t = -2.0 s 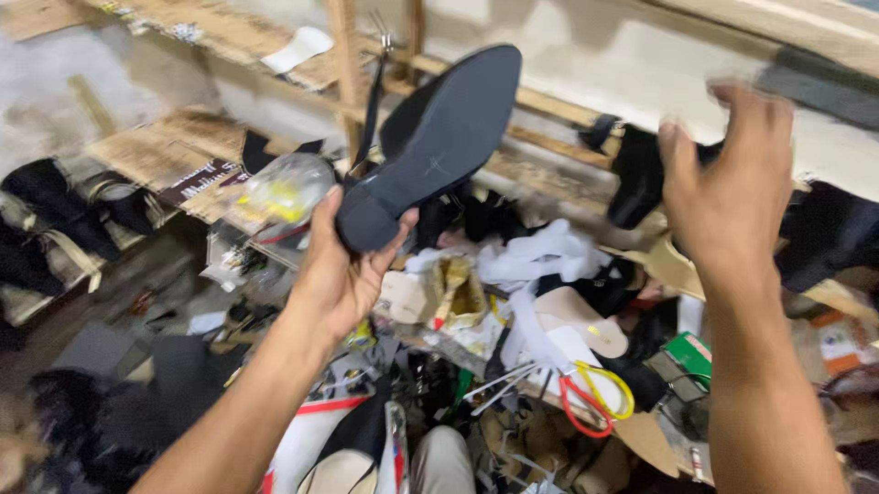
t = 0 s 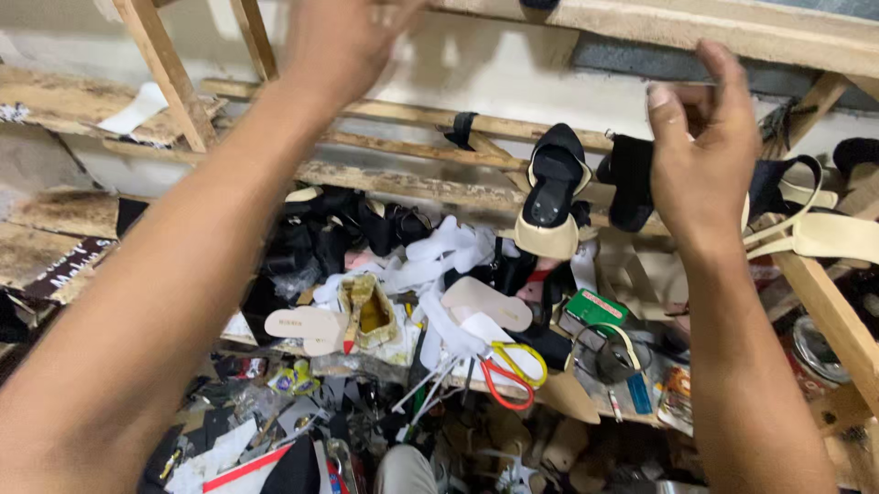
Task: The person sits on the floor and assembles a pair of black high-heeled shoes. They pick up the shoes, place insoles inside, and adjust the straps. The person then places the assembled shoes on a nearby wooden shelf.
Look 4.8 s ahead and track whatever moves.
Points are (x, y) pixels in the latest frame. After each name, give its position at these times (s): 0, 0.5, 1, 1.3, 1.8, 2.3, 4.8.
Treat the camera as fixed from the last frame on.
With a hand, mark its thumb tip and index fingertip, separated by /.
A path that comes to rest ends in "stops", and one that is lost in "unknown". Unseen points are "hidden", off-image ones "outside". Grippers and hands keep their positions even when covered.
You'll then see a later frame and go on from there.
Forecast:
black shoe with cream heel lining: (554, 189) (545, 181) (475, 185) (473, 192) (614, 51) hidden hidden
black pointed block-heel shoe: (633, 178) (628, 175) (683, 217) (675, 226) outside hidden hidden
right hand: (654, 98)/(701, 42) (592, 198)/(660, 142) (754, 327)/(715, 291) (729, 352)/(690, 322) (840, 70)/outside unknown

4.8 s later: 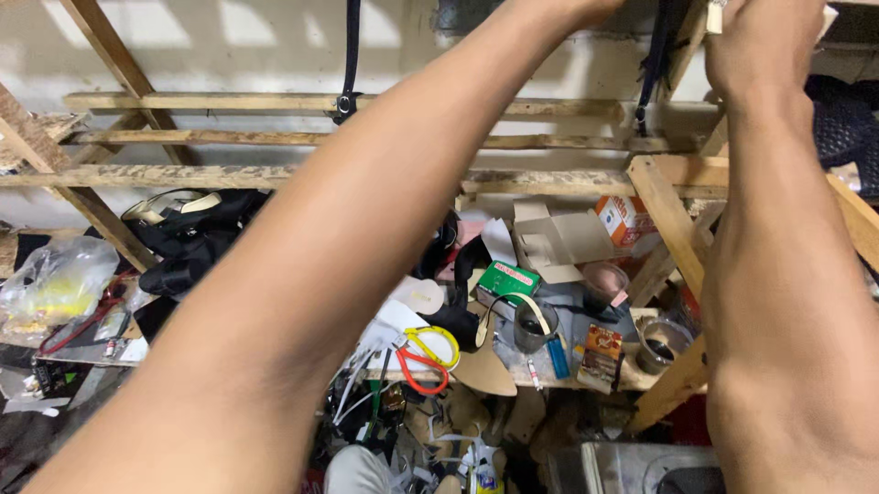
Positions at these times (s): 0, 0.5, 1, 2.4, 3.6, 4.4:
black pointed block-heel shoe: hidden hidden hidden (211, 259) (85, 305) (81, 287)
black pointed block-heel shoe: hidden hidden hidden (184, 243) (181, 299) (188, 277)

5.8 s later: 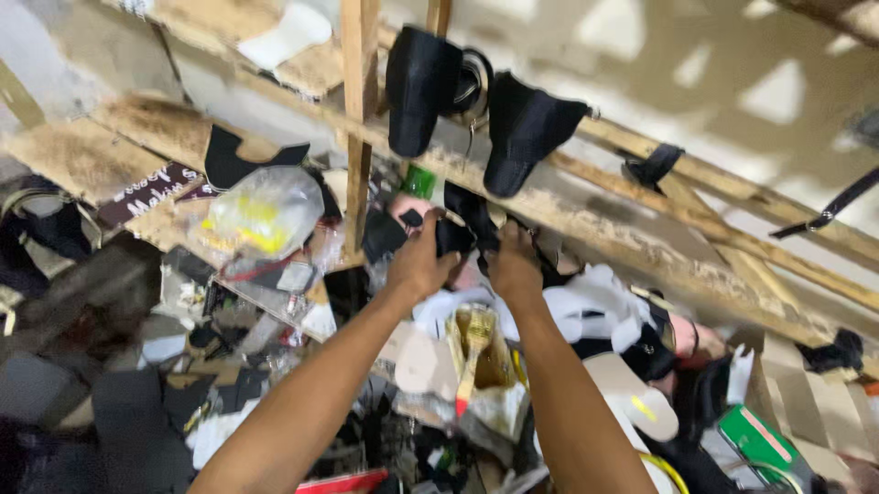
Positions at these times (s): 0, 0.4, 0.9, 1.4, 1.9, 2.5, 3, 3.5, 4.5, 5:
black pointed block-heel shoe: (448, 236) (418, 213) (399, 264) (415, 287) (505, 351) (632, 188) (600, 208) (582, 214) stops
black pointed block-heel shoe: (481, 220) (531, 243) (577, 350) (603, 391) (624, 353) (735, 215) (677, 256) stops
black pointed block-heel shoe: hidden hidden hidden hidden hidden hidden hidden (532, 267) (493, 248) (442, 291)
black pointed block-heel shoe: hidden hidden hidden hidden hidden hidden hidden hidden (583, 350) (591, 319)
left hand: (467, 252)/(440, 193) (431, 191)/(388, 165) (298, 288)/(343, 297) (234, 342)/(305, 314) outside (602, 285)/(551, 202) (580, 242)/(576, 173) (579, 216)/(550, 159) (523, 240)/(481, 213) (408, 373)/(384, 362)
right hand: (479, 243)/(500, 215) (559, 230)/(576, 228) (631, 436)/(619, 413) outside/(664, 483) outside (685, 283)/(727, 266) (590, 333)/(600, 311) (550, 293)/(549, 263) (594, 321)/(607, 319) (580, 311)/(599, 292)

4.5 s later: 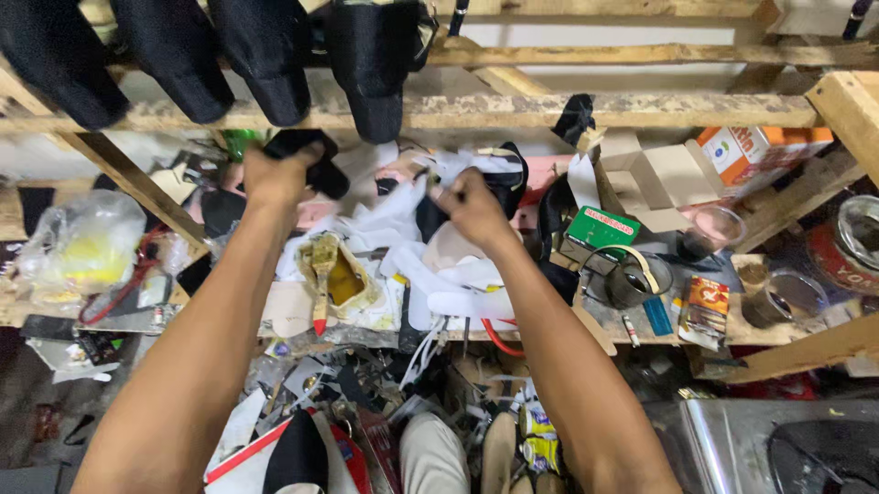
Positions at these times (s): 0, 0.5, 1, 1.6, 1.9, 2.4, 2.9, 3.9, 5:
black pointed block-heel shoe: (308, 159) (226, 218) (167, 276) (274, 312) (268, 331) (314, 316) (272, 328) (228, 364) (253, 374)
black pointed block-heel shoe: (442, 213) (438, 182) (430, 212) (435, 207) (488, 233) (490, 277) (457, 285) (418, 212) (437, 238)
black pointed block-heel shoe: (556, 226) (556, 226) (556, 226) (556, 226) (556, 226) (556, 226) (556, 226) (556, 226) (557, 199)
left hand: (323, 137)/(277, 131) (237, 306)/(197, 306) (191, 419)/(160, 436) (257, 396)/(215, 379) (218, 440)/(214, 383) (238, 444)/(279, 401) outside/(267, 463) (234, 486)/(206, 455) (256, 489)/(235, 463)
right hand: (435, 181)/(453, 175) (423, 179)/(436, 153) (434, 270)/(445, 253) (458, 264)/(467, 244) (574, 276)/(560, 244) (601, 346)/(577, 318) (611, 415)/(567, 356) (407, 264)/(402, 238) (528, 271)/(539, 258)

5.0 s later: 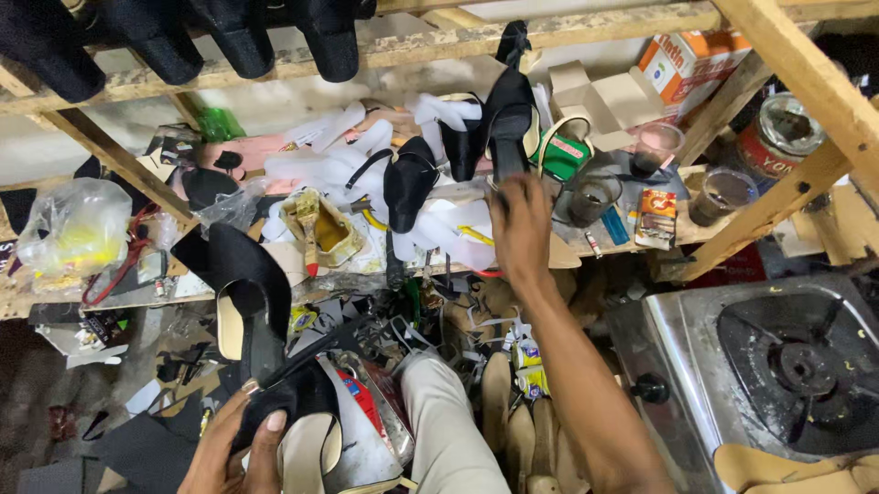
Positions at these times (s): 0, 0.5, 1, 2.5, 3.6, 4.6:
black pointed block-heel shoe: (254, 322) (302, 248) (319, 215) (304, 54) (327, 49) (327, 49)
black pointed block-heel shoe: (409, 181) (409, 181) (409, 181) (409, 181) (396, 217) outside
black pointed block-heel shoe: (510, 126) (485, 190) (444, 183) (483, 22) stops
black pointed block-heel shoe: (464, 133) hidden hidden (457, 129) (508, 193) outside
left hand: (273, 413)/(250, 395) (329, 393)/(319, 372) (357, 373)/(362, 345) (414, 11)/outside (418, 303)/(369, 266) outside
right hand: (494, 200)/(502, 187) (496, 317)/(487, 308) (457, 346)/(484, 344) (428, 152)/(455, 95) (493, 307)/(521, 295) outside

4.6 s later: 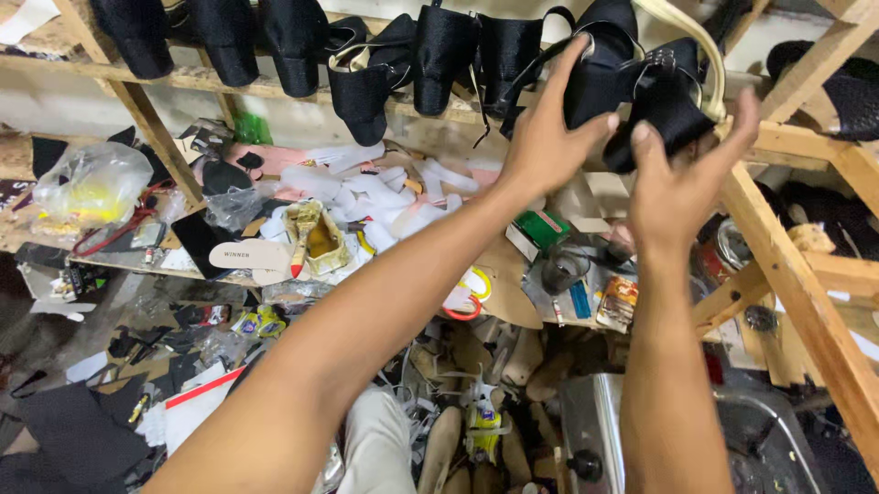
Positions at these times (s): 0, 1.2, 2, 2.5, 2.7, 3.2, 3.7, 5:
black shoe with beige insole: hidden (233, 431) (235, 435) (200, 443) (187, 448) (201, 460) (218, 460) (207, 435)
left hand: (621, 114)/(581, 22) (147, 430)/(152, 413) (217, 448)/(223, 429) (178, 454)/(163, 406) (156, 463)/(131, 408) (182, 458)/(172, 430) (189, 460)/(175, 429) (171, 474)/(193, 453)
right hand: (640, 136)/(729, 99) (471, 258)/(473, 253) (229, 460)/(240, 433) (195, 451)/(209, 400) (196, 445)/(214, 392) (208, 439)/(215, 406) (223, 440)/(218, 392) (200, 472)/(218, 431)

